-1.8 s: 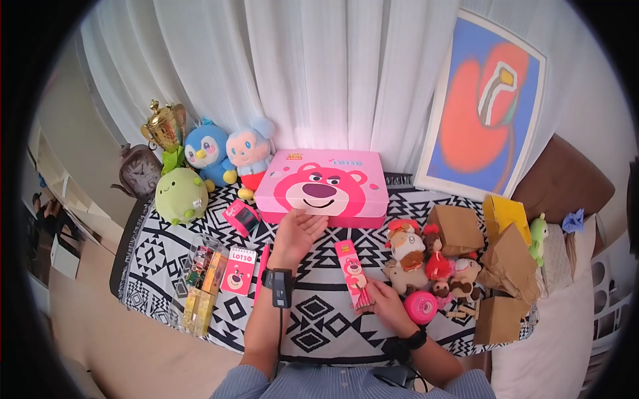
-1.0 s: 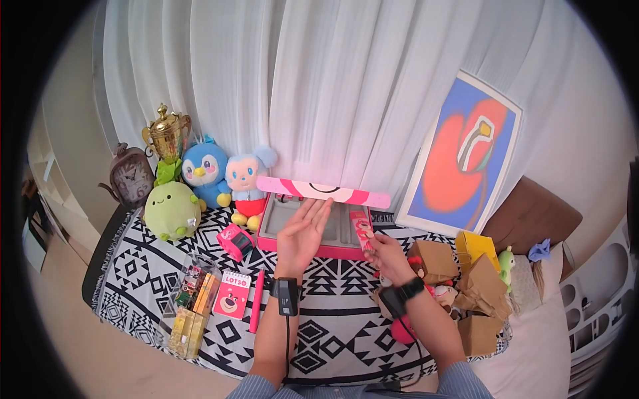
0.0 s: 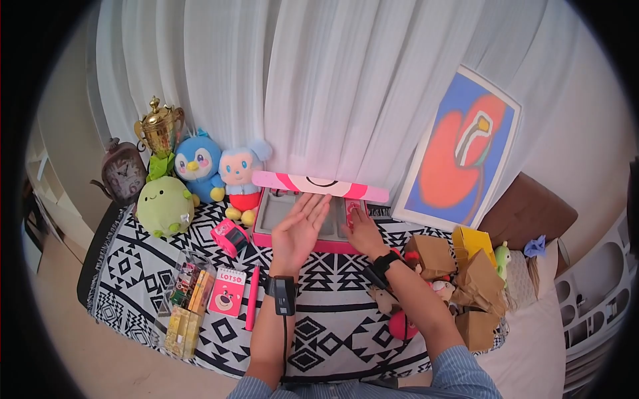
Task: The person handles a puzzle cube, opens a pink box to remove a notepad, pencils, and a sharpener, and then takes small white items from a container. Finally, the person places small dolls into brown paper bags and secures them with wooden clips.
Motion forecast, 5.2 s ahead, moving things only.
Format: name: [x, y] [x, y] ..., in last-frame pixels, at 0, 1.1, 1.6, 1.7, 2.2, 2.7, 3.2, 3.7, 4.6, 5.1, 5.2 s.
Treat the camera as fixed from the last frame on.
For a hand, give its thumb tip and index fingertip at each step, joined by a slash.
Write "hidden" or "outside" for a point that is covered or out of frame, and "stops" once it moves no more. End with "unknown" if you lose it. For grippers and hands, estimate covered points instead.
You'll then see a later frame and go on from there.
large pink Lotso gift box: [318, 209] [320, 213] [326, 212] [329, 212] [352, 206] [356, 206] [365, 206] [346, 205] [324, 207] stops
pink pen-shaped tool: [253, 297] [253, 297] [256, 287] [261, 289] [321, 248] hidden hidden hidden [342, 216] stops
left hand: [303, 214]/[316, 190] [281, 245]/[280, 237] [260, 310]/[251, 297] [263, 309]/[254, 299] [323, 260]/[319, 249] [347, 231]/[345, 214] [340, 230]/[342, 211] [331, 232]/[337, 212] [247, 313]/[223, 293] [247, 299]/[226, 287] [248, 299]/[229, 289]
right hand: [342, 227]/[351, 212] [365, 219]/[372, 198] [370, 215]/[373, 192] [369, 214]/[372, 192] [352, 219]/[371, 192] [347, 218]/[369, 192] [353, 218]/[378, 188] [339, 222]/[360, 194] [358, 214]/[369, 191] stops

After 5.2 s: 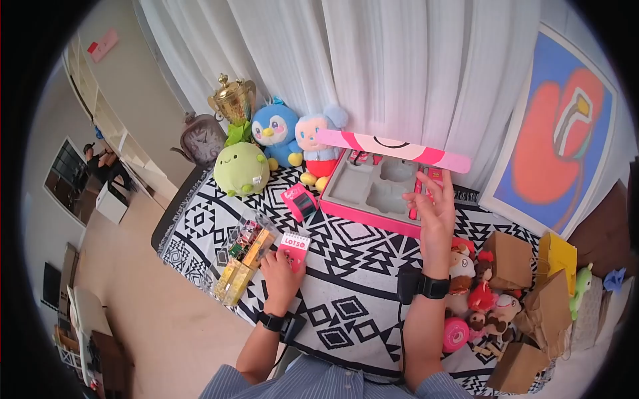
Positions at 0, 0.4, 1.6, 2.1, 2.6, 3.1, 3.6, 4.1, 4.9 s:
large pink Lotso gift box: [385, 182] [388, 180] [394, 180] [393, 180] [392, 182] [395, 183] [399, 180] [398, 180] [397, 190]
Lotso spiral notepad: [293, 250] [304, 250] [354, 180] stops
pink and black pencil sharpener: [300, 201] [300, 201] [300, 201] [300, 201] [304, 205] [342, 199] [396, 186] [394, 197] [390, 200]
left hand: [302, 264]/[284, 251] [309, 266]/[291, 247] [376, 196]/[360, 176] [329, 194]/[327, 178] [313, 219]/[287, 188] [354, 209]/[322, 179] [405, 200]/[388, 175] [400, 205]/[383, 183] [343, 166]/[373, 153]
right hand: [422, 195]/[444, 168] [421, 196]/[445, 168] [420, 197]/[441, 167] [421, 197]/[440, 168] [422, 197]/[440, 168] [421, 197]/[441, 168] [420, 198]/[441, 169] [421, 198]/[440, 169] [418, 245]/[443, 212]

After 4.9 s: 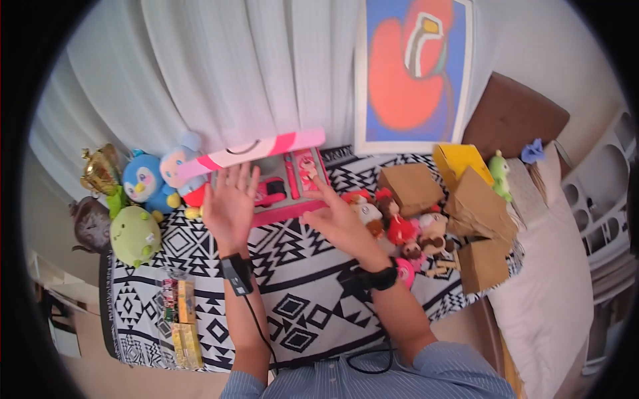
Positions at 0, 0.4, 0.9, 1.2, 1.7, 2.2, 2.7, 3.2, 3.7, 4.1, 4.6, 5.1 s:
round pink container: [403, 272] [390, 277] [387, 283] [386, 286] [382, 286] [263, 175] [251, 163] [253, 169] [244, 172] hidden hidden hidden
left hand: [205, 183]/[227, 157] [198, 178]/[227, 150] [198, 179]/[229, 151] [197, 178]/[228, 152] [194, 179]/[224, 152] [169, 190]/[197, 159] unknown
right hand: [307, 217]/[317, 176] [392, 292]/[399, 257] [375, 294]/[407, 261] [379, 305]/[403, 264] [374, 303]/[402, 263] [257, 192]/[281, 156] [246, 171]/[251, 148] [243, 180]/[262, 155] [249, 224]/[252, 198] [272, 205]/[255, 174] [274, 210]/[263, 188] [272, 226]/[266, 195]

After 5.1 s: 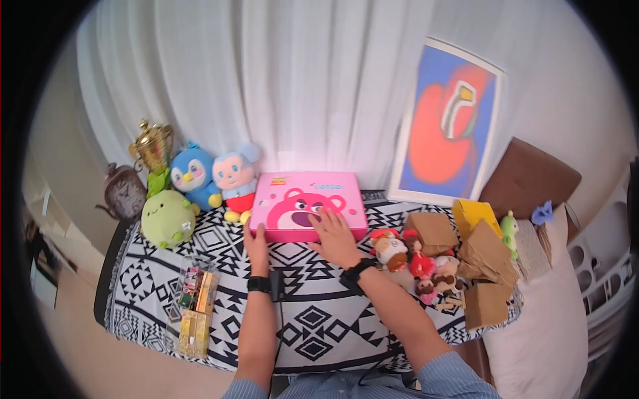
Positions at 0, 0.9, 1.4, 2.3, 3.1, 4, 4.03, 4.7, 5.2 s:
brown paper bag: [431, 231] [431, 231] [431, 231] [431, 231] [431, 231] [428, 218] [427, 216] [324, 257] [345, 269]
left hand: [260, 224]/[251, 216] [291, 255]/[266, 241] [292, 253]/[263, 241] [301, 277]/[276, 260] [358, 286]/[357, 277] [333, 272]/[339, 275] [333, 272]/[339, 275] [318, 274]/[307, 247] [333, 289]/[325, 256]
right hand: [311, 244]/[313, 215] [314, 244]/[316, 215] [315, 246]/[314, 215] [316, 248]/[313, 215] [377, 266]/[390, 234] [425, 233]/[429, 232] [426, 231]/[429, 229] [352, 302]/[349, 295] [377, 267]/[393, 237]

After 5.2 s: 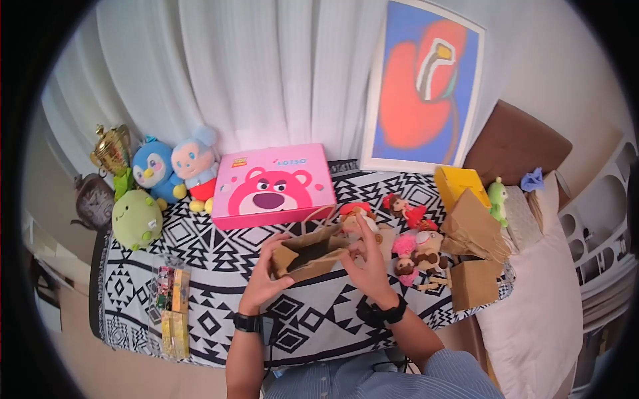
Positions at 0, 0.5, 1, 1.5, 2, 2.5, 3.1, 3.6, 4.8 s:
brown paper bag: [310, 255] [313, 276] [328, 282] [331, 296] [317, 315] [306, 292] [274, 255] [270, 251] [288, 256]
white and brown plush with red hat: [358, 220] [358, 220] [358, 220] [358, 220] [358, 220] [358, 220] [356, 222] [360, 217] [371, 269]
left hand: [295, 281]/[287, 242] [296, 281]/[297, 268] [302, 301]/[317, 277] [309, 272]/[312, 261] [288, 283]/[316, 272] [288, 265]/[293, 251] [240, 244]/[256, 237] [238, 243]/[257, 238] [252, 245]/[272, 242]
right hand: [344, 252]/[361, 217] [358, 286]/[340, 274] [336, 323]/[322, 303] [314, 331]/[306, 320] [327, 324]/[317, 310] [315, 308]/[305, 289] [349, 245]/[356, 212] [354, 232]/[368, 203] [383, 293]/[368, 258]

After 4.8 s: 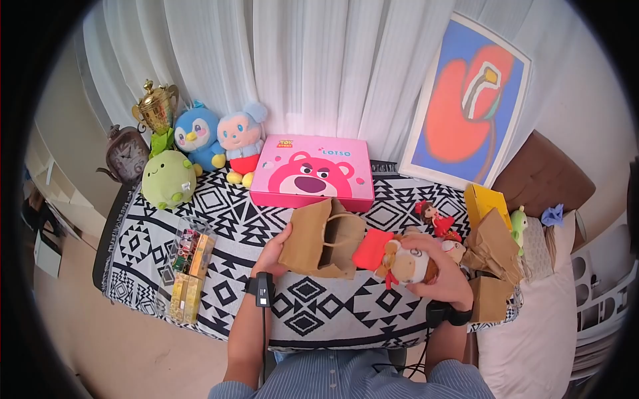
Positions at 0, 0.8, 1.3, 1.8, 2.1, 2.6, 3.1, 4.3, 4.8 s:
brown paper bag: [319, 240] [337, 257] [338, 259] [339, 261] [332, 248] [328, 234] [336, 240] [334, 264] [345, 270]
white and brown plush with red hat: [404, 262] [358, 258] [356, 262] [345, 247] [340, 239] [333, 228] [345, 229] [325, 271] [330, 263]
left hand: [288, 223]/[307, 225] [314, 234]/[329, 233] unknown
right hand: [412, 286]/[406, 249] [358, 263]/[354, 242] [342, 268]/[342, 241] [347, 253]/[342, 239] [355, 250]/[352, 233] [374, 260]/[376, 242] [356, 251]/[358, 245] [330, 285]/[329, 262] [336, 269]/[335, 248]

